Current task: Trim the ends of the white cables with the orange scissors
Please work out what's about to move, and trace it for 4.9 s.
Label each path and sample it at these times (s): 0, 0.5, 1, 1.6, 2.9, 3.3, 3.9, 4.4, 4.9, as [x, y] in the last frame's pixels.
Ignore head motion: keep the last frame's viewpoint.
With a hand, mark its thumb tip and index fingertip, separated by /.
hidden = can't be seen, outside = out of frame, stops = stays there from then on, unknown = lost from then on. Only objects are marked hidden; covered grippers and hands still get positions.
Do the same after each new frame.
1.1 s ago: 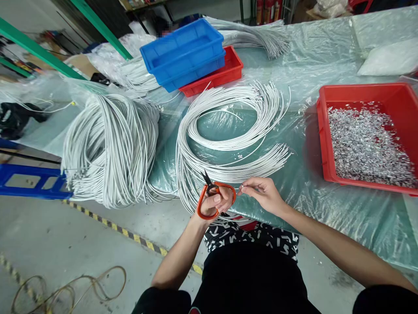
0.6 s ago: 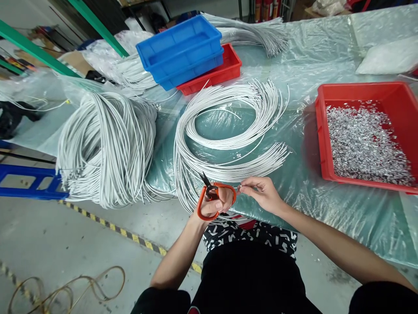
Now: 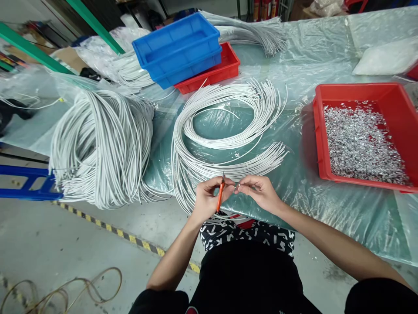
orange-handled scissors: [221, 189] [227, 190] [233, 190] [221, 214] [225, 231] [207, 197] [216, 200] stops
single white cable: [232, 186] [236, 183] [240, 184] [239, 189] [223, 188] [220, 192] [226, 190] stops
left hand: [235, 191]/[234, 187] [234, 188]/[236, 185] [234, 189]/[239, 186] [223, 211]/[225, 214] [222, 226]/[226, 226] [214, 196]/[205, 206] [222, 201]/[208, 209] stops
right hand: [238, 188]/[237, 191] [240, 183]/[244, 186] [245, 177]/[247, 181] [259, 175]/[261, 179] [239, 177]/[240, 179] [230, 179]/[228, 186] [227, 187]/[224, 197] [227, 191]/[227, 199] [226, 191]/[227, 200]

